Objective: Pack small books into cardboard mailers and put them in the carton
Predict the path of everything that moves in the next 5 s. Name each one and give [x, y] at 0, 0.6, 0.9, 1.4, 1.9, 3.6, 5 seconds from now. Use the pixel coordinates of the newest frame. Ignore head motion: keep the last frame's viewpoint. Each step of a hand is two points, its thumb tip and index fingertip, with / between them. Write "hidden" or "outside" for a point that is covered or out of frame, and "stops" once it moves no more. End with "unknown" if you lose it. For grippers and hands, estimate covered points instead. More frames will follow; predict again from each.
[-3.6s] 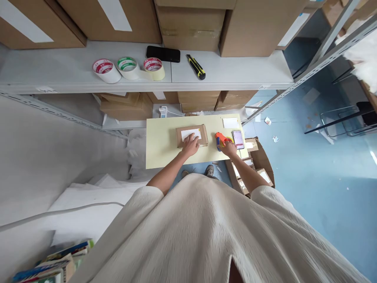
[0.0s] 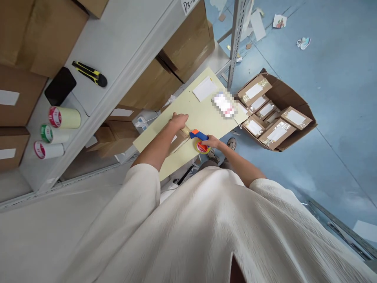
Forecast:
small cardboard mailer: [177, 137] [173, 139] [172, 138] [172, 130] [170, 128] [171, 123] [173, 122]
orange and blue tape dispenser: [200, 140] [202, 140] [201, 136] [207, 137] [208, 136] [201, 139] [205, 136]
left hand: [185, 128]/[187, 123] [190, 140]/[192, 123] [189, 135]/[187, 119] [173, 110]/[166, 108] [190, 140]/[186, 120] [190, 123]/[180, 110] [190, 138]/[186, 120]
right hand: [201, 144]/[203, 141] [203, 145]/[205, 141] [201, 140]/[204, 138] [208, 142]/[209, 139] [210, 141]/[212, 138] [200, 143]/[203, 142] [205, 140]/[208, 138]

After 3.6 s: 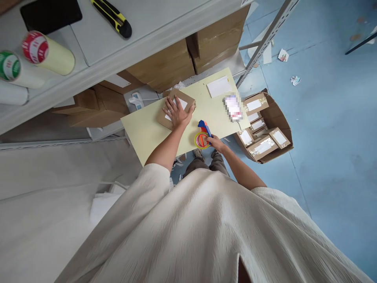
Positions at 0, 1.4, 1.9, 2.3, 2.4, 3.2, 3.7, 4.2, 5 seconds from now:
small cardboard mailer: [176, 109] [179, 109] [179, 107] [177, 102] [177, 102] [177, 104] [178, 122] stops
orange and blue tape dispenser: [203, 134] [209, 132] [208, 128] [207, 137] [207, 140] [200, 133] [218, 123] [212, 82] outside
left hand: [197, 115]/[189, 99] [192, 130]/[192, 111] [197, 124]/[192, 104] [195, 114]/[189, 92] [195, 114]/[190, 92] [194, 112]/[189, 92] [181, 121]/[176, 110] [179, 128]/[177, 115] [180, 126]/[177, 116]
right hand: [203, 138]/[204, 137] [208, 136]/[210, 135] [206, 131]/[208, 131] unknown

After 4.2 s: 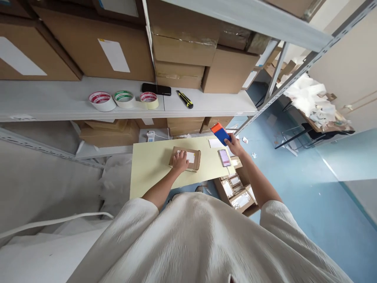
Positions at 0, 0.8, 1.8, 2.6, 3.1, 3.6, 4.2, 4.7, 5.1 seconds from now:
orange and blue tape dispenser: [221, 136] [220, 101] stops
left hand: [188, 161]/[188, 152] [188, 160]/[187, 152] [177, 151]/[174, 147] [173, 156]/[169, 154] [177, 153]/[179, 144] [208, 145]/[211, 141] [208, 152]/[210, 150] [209, 154]/[211, 152] [209, 155]/[210, 154]

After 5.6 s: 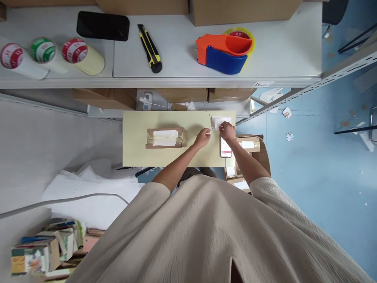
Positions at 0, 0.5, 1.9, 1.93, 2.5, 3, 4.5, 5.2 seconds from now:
white shipping label: [221, 123] [217, 120] [220, 121] [220, 121] [214, 121] [206, 122] [206, 126] [202, 121]
right hand: [221, 127]/[220, 126] [217, 122]/[219, 119] [226, 126]/[229, 121] [227, 125]/[230, 120] [217, 119]/[214, 120] [217, 129]/[217, 122] [217, 124]/[216, 123] [216, 124]/[216, 122]

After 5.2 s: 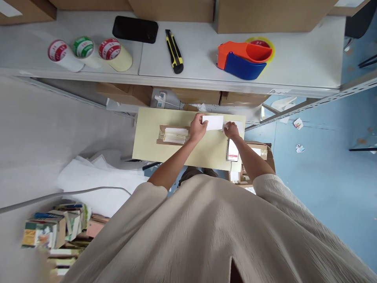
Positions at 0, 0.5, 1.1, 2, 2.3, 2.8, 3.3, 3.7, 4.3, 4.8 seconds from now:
white shipping label: [213, 123] [181, 123] [142, 134] [123, 140] [123, 140] [126, 140] [123, 137] [107, 139] [51, 164] [77, 152]
left hand: [205, 122]/[205, 116] [178, 126]/[184, 124] [139, 135]/[143, 131] [117, 139]/[119, 138] [117, 140]/[119, 139] [124, 140]/[124, 138] [120, 140]/[119, 138] [99, 141]/[94, 141] [60, 165]/[56, 168] [84, 155]/[81, 154]
right hand: [225, 127]/[225, 125] [178, 125]/[186, 129] [130, 140]/[141, 138] [117, 144]/[124, 141] [118, 142]/[125, 141] [118, 142]/[127, 141] [117, 142]/[124, 141] [118, 142]/[122, 142] [110, 145]/[112, 146] [95, 156]/[95, 148]

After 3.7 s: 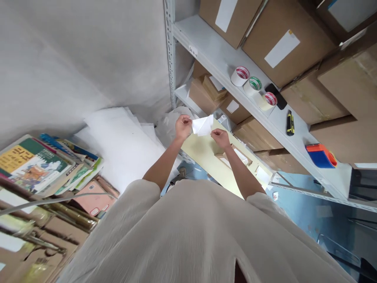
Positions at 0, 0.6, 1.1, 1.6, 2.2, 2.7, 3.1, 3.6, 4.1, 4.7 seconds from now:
small cardboard mailer: [234, 159] [234, 159] [234, 159] [234, 159] [234, 159] [234, 159] [234, 159] [234, 159] [234, 156] [259, 189]
white shipping label: [201, 126] [141, 107] [169, 115] [217, 131] [243, 150] [236, 156] [235, 156] [237, 157] [235, 156] [260, 189]
left hand: [191, 120]/[189, 118] [144, 114]/[142, 113] [170, 121]/[169, 119] [210, 128]/[206, 125] [236, 145]/[234, 145] [229, 150]/[232, 144] [228, 151]/[231, 148] [237, 162]/[236, 152] [230, 153]/[227, 144] [254, 182]/[263, 172]
right hand: [211, 134]/[211, 136] [194, 129]/[196, 131] [182, 130]/[183, 123] [225, 132]/[226, 135] [254, 155]/[250, 159] [242, 162]/[244, 159] [240, 163]/[240, 160] [234, 165]/[239, 156] [236, 167]/[247, 158] [248, 197]/[270, 197]

